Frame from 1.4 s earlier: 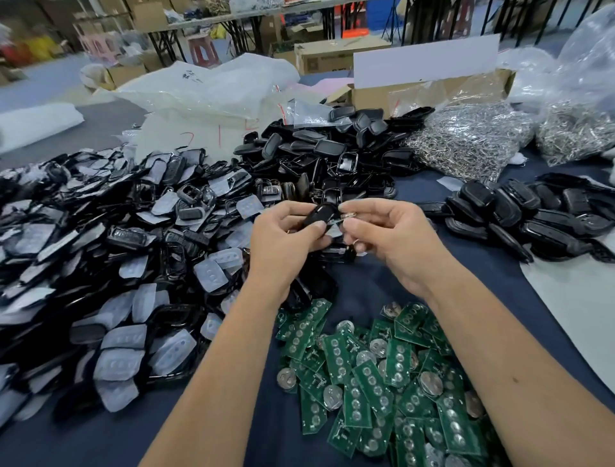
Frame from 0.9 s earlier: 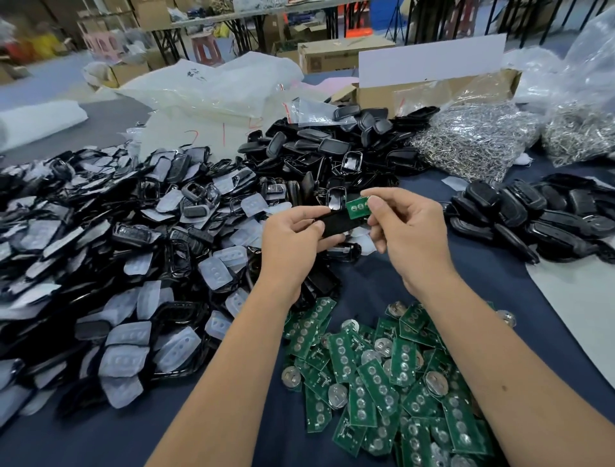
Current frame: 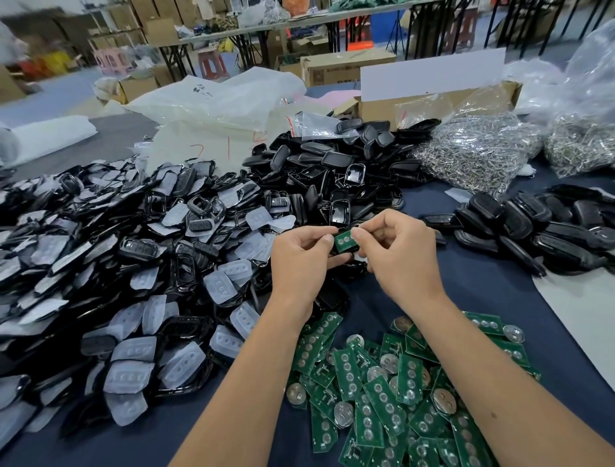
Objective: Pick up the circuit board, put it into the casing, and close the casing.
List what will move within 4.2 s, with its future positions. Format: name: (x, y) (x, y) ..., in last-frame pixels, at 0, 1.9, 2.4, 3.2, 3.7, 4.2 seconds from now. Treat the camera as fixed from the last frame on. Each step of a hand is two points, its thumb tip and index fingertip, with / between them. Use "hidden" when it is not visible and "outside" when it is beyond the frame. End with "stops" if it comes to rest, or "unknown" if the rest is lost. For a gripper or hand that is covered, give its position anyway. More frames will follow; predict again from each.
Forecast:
black key fob back casing: (338, 245) hidden hidden (341, 245) (349, 269) (349, 269)
green circuit board: (346, 241) hidden hidden hidden (348, 263) (348, 263)
black key fob front casing with button pad: hidden hidden hidden (377, 207) (364, 241) (357, 227)
right hand: (357, 228)/(360, 235) (165, 226)/(161, 227) (84, 244)/(64, 254) (374, 196)/(382, 223) (356, 236)/(366, 258) (369, 221)/(359, 215)

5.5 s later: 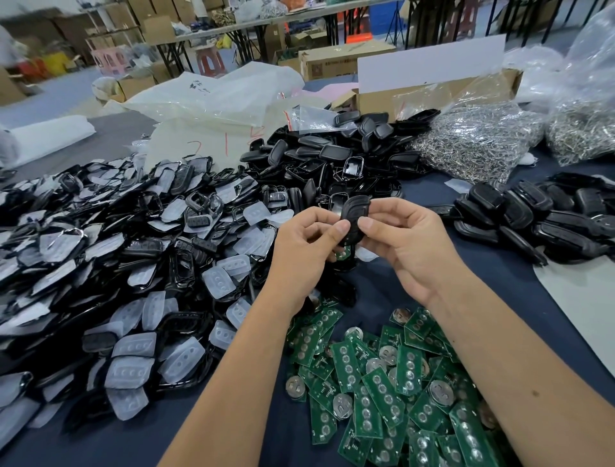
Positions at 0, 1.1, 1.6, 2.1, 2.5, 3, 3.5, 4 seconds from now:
black key fob back casing: (344, 259) (344, 259) (344, 259) (343, 248) (339, 245) (321, 224) (327, 226) (332, 225)
green circuit board: (343, 253) (343, 253) (343, 253) (343, 246) (340, 244) (322, 226) (328, 227) (333, 225)
black key fob front casing with button pad: (354, 218) (357, 206) (361, 208) (375, 214) (375, 213) (357, 227) stops
left hand: (345, 224)/(345, 227) (347, 220)/(351, 221) (341, 233)/(343, 235) (349, 246)/(328, 219) (348, 249)/(338, 226) (328, 220)/(328, 207) (334, 222)/(327, 204) (335, 228)/(328, 204)
right hand: (359, 224)/(364, 211) (370, 211)/(368, 197) (348, 213)/(357, 203) (380, 206)/(375, 197) (382, 208)/(374, 198) (366, 227)/(356, 212) stops

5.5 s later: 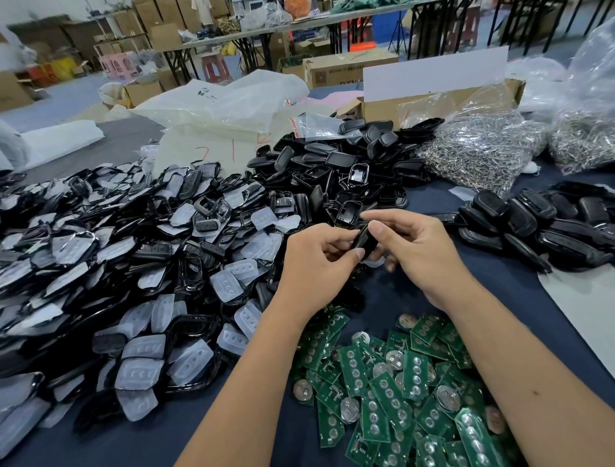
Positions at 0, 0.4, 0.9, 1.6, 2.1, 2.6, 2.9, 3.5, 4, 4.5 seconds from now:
black key fob back casing: (361, 244) (362, 241) (367, 239) (361, 246) (361, 240) (355, 234) (358, 230) (357, 235) (365, 236) (352, 226)
black key fob front casing with button pad: (366, 240) (365, 237) (369, 235) (363, 242) (364, 236) (355, 230) (358, 226) (357, 232) (366, 232) (352, 223)
left hand: (358, 251)/(359, 234) (358, 247)/(361, 235) (355, 251)/(355, 238) (355, 258)/(355, 236) (358, 253)/(351, 235) (349, 234)/(349, 225) (349, 235)/(349, 229) (349, 241)/(350, 226) (352, 250)/(349, 222) (363, 241)/(353, 229)
right hand: (370, 226)/(363, 218) (374, 226)/(367, 223) (362, 243)/(364, 230) (354, 256)/(357, 240) (358, 243)/(356, 234) (370, 225)/(360, 221) (361, 230)/(357, 222) (358, 241)/(356, 227) (357, 246)/(358, 217) (368, 217)/(364, 240)

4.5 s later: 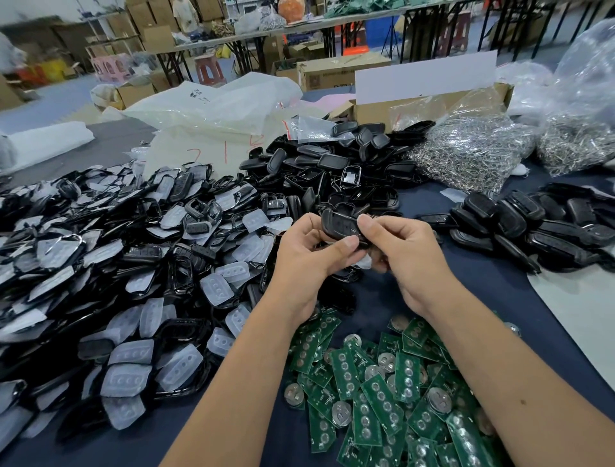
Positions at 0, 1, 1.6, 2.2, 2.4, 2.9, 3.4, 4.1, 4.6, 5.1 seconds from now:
black key fob back casing: (343, 228) (346, 230) (333, 242) (350, 242) (349, 238) (324, 228) (319, 236) (343, 238) (314, 231) (320, 235)
green circuit board: hidden hidden hidden hidden hidden (324, 227) (319, 236) (342, 240) (314, 231) (320, 235)
black key fob front casing with button pad: (343, 224) (347, 227) (337, 240) (354, 240) (353, 236) (365, 224) (362, 229) (364, 229) (352, 237) (351, 237)
left hand: (354, 243)/(344, 231) (340, 233)/(339, 222) (326, 225)/(334, 227) (356, 250)/(352, 226) (355, 256)/(346, 229) (326, 229)/(331, 229) (321, 228)/(316, 238) (347, 235)/(334, 247) (313, 229)/(315, 234) (320, 232)/(321, 239)
right hand: (359, 219)/(356, 242) (360, 219)/(356, 231) (340, 243)/(340, 207) (348, 244)/(354, 219) (351, 242)/(355, 214) (373, 228)/(363, 201) (367, 236)/(357, 209) (349, 250)/(357, 213) (355, 249)/(353, 218) (356, 249)/(350, 221)

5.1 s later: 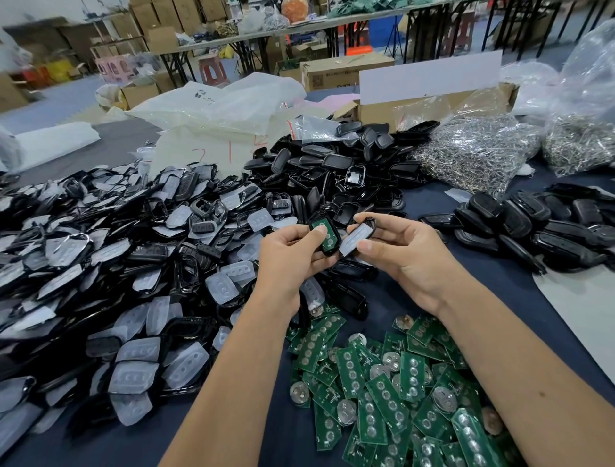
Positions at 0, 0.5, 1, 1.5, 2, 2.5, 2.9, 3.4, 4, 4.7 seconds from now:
black key fob back casing: (325, 235) (337, 230) (362, 235) (362, 235) (363, 247) (362, 241) (348, 232) (353, 234) (376, 212) (500, 197)
green circuit board: (325, 235) (338, 229) hidden hidden hidden hidden hidden hidden hidden hidden
black key fob front casing with button pad: (357, 237) (359, 239) (367, 231) (365, 231) (365, 244) (363, 237) (348, 229) (353, 231) (376, 210) (501, 194)
left hand: (325, 231)/(326, 238) (339, 237)/(333, 230) (349, 244)/(356, 233) (356, 251)/(355, 233) (347, 261)/(357, 243) (347, 255)/(360, 229) (358, 251)/(346, 239) (366, 252)/(357, 242) (350, 202)/(356, 202) (468, 179)/(486, 177)
right hand: (362, 248)/(355, 221) (362, 249)/(360, 224) (360, 247)/(363, 228) (355, 241)/(365, 231) (358, 254)/(360, 240) (354, 250)/(358, 235) (371, 219)/(365, 244) (369, 218)/(382, 249) (398, 201)/(392, 227) (492, 201)/(504, 187)

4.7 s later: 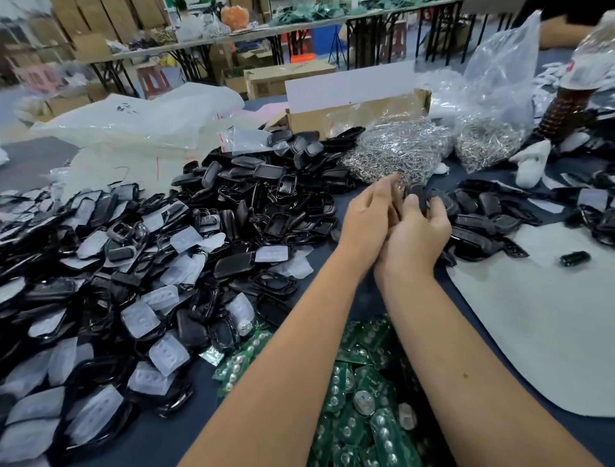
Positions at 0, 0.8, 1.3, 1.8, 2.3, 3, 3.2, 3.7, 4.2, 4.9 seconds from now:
black key fob back casing: (416, 197) (422, 229) stops
black key fob front casing with button pad: (416, 195) (422, 226) stops
black key fob back casing: hidden hidden (292, 221) (294, 225) (242, 231) (225, 232) (239, 235) (266, 247) (276, 256) (279, 258)
green circuit board: hidden hidden hidden hidden hidden (248, 336) (250, 310) (291, 245) (284, 250) (284, 252)
left hand: (382, 183)/(399, 180) (274, 223)/(266, 213) (278, 221)/(282, 220) (282, 227)/(285, 225) (231, 229)/(232, 227) (219, 233)/(214, 227) (230, 242)/(231, 229) (248, 253)/(258, 240) (265, 255)/(273, 247) (273, 259)/(272, 250)
right hand: (406, 202)/(416, 188) (368, 206)/(364, 176) (307, 343)/(338, 323) (259, 376)/(286, 330) (229, 319)/(248, 291) (245, 339)/(242, 324) (250, 319)/(264, 307) (288, 239)/(295, 231) (281, 237)/(296, 240) (283, 242)/(299, 248)

